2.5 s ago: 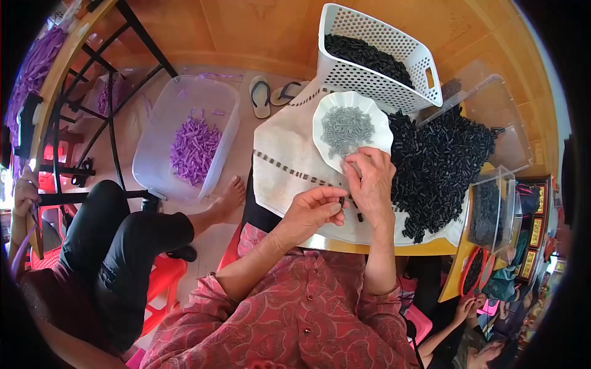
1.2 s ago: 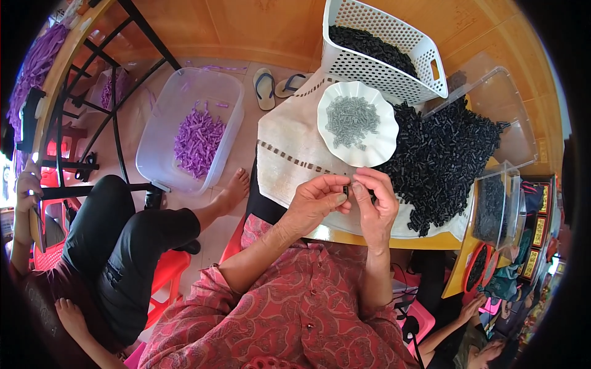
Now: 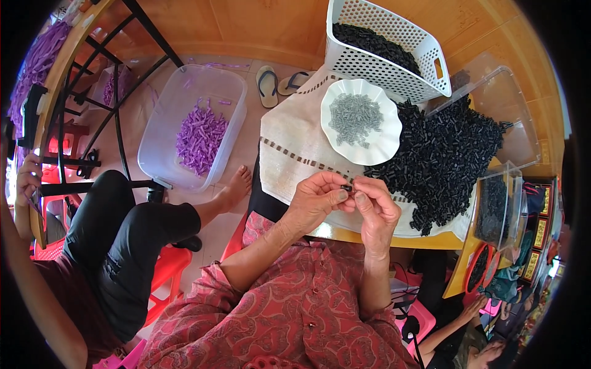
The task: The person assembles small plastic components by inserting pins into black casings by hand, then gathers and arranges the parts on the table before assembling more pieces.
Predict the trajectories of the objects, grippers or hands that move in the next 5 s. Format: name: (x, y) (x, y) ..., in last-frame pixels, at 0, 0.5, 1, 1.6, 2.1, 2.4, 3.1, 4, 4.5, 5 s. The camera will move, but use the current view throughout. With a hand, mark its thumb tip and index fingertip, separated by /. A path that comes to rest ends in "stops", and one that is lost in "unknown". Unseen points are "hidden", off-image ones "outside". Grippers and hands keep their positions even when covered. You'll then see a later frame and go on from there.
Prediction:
right hand: (359, 195)/(357, 186) (357, 197)/(358, 187) (351, 195)/(355, 188) (358, 195)/(359, 186) (354, 190)/(356, 181) (356, 190)/(357, 183) (357, 189)/(357, 183) (359, 191)/(357, 184) (357, 192)/(356, 184) (369, 190)/(369, 186)

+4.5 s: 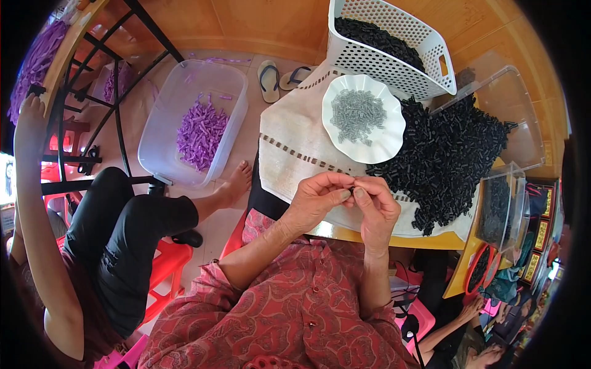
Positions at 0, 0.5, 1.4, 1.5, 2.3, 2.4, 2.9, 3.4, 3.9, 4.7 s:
black plastic casing: (352, 189) (347, 186) (347, 185) (347, 185) (347, 180) (346, 180) (343, 177) (341, 180) (340, 182) (344, 184)
small black plastic cap: hidden (366, 192) hidden hidden (361, 185) (361, 184) (350, 180) (346, 180) (346, 183) (350, 187)
right hand: (358, 191)/(358, 183) (371, 189)/(371, 185) (368, 193)/(369, 186) (367, 192)/(370, 186) (366, 188)/(364, 177) (366, 187)/(363, 179) (356, 183)/(355, 178) (353, 183)/(353, 180) (349, 189)/(353, 184) (359, 193)/(356, 188)

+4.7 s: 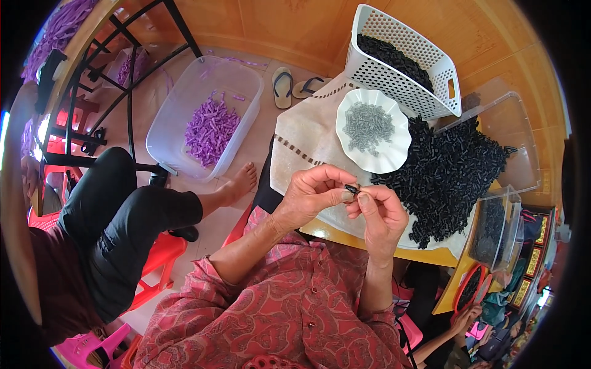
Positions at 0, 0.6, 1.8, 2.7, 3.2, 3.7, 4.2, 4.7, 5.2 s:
black plastic casing: (351, 188) (352, 191) (351, 198) (353, 200) (360, 194) (358, 195) (357, 196) (361, 198) (355, 193)
left hand: (345, 194)/(351, 180) (346, 195)/(353, 185) (344, 202)/(350, 189) (348, 203)/(353, 163) (352, 212)/(361, 173) (352, 216)/(361, 178) (354, 212)/(361, 179) (357, 208)/(367, 184) (348, 193)/(361, 176)
right hand: (365, 197)/(362, 192) (362, 197)/(362, 196) (358, 206)/(362, 195) (349, 214)/(354, 187) (355, 205)/(368, 180) (356, 204)/(370, 183) (356, 205)/(368, 184) (360, 204)/(376, 183) (353, 206)/(373, 178)

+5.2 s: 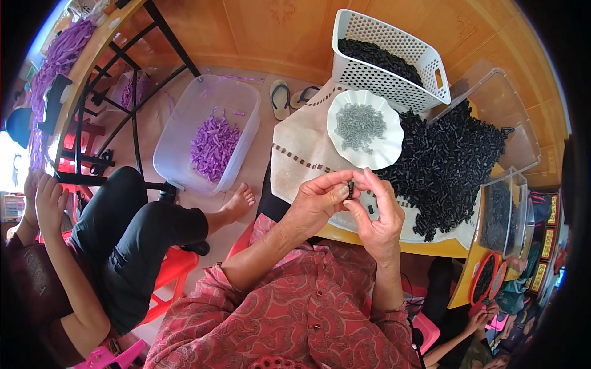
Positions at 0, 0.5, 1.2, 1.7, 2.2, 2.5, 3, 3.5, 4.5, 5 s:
black plastic casing: (350, 189) (353, 193) (358, 197) (359, 202) (365, 205) (361, 209) (364, 210) hidden hidden hidden
left hand: (343, 191)/(355, 173) (345, 192)/(354, 174) (348, 195)/(360, 182) (349, 202)/(362, 184) (356, 218)/(370, 185) (356, 231)/(367, 193) (358, 229)/(371, 197) (350, 202)/(358, 187) (342, 200)/(354, 191) (346, 197)/(359, 191)
right hand: (350, 202)/(365, 172) (351, 204)/(364, 179) (354, 208)/(369, 184) (355, 214)/(368, 189) (359, 215)/(373, 195) (357, 218)/(370, 203) (360, 216)/(374, 206) (357, 213)/(361, 199) (445, 96)/(442, 90) unknown

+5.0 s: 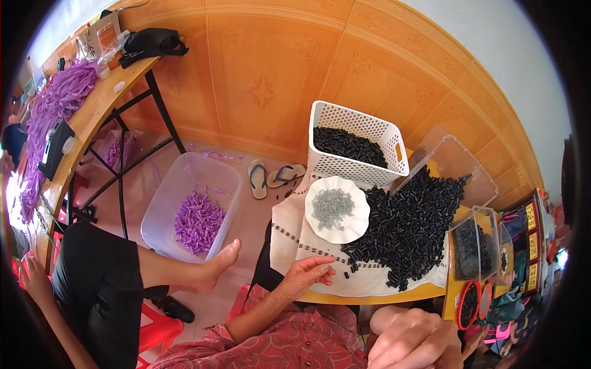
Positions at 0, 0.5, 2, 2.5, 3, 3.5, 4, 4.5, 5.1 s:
left hand: (324, 267)/(333, 260) (317, 263)/(327, 256) (321, 265)/(331, 257) (323, 261)/(334, 253) (290, 254)/(291, 238) (296, 279)/(297, 265) (274, 280)/(265, 269) (285, 289)/(276, 276) (281, 305)/(281, 295)
right hand: outside outside (316, 355)/(310, 337) (294, 346)/(289, 338) (293, 345)/(293, 338) (282, 348)/(282, 341) (280, 342)/(278, 336) unknown

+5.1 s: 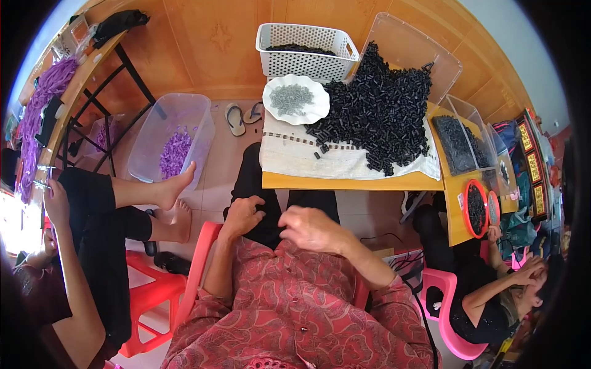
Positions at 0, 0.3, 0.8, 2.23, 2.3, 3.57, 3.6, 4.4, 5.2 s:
left hand: (263, 214)/(262, 204) (266, 211)/(264, 200) (268, 212)/(265, 202) (326, 152)/(324, 147) (327, 152)/(324, 147) (321, 147)/(327, 139) (322, 147)/(328, 139) (323, 151)/(329, 147) (337, 158)/(338, 150)
right hand: (285, 234)/(286, 225) (362, 179)/(363, 175) (366, 151)/(365, 148) (349, 159)/(347, 154) (349, 161)/(347, 156) (352, 162)/(350, 158) (352, 161)/(350, 158) (351, 163)/(350, 158) (348, 166)/(349, 159)

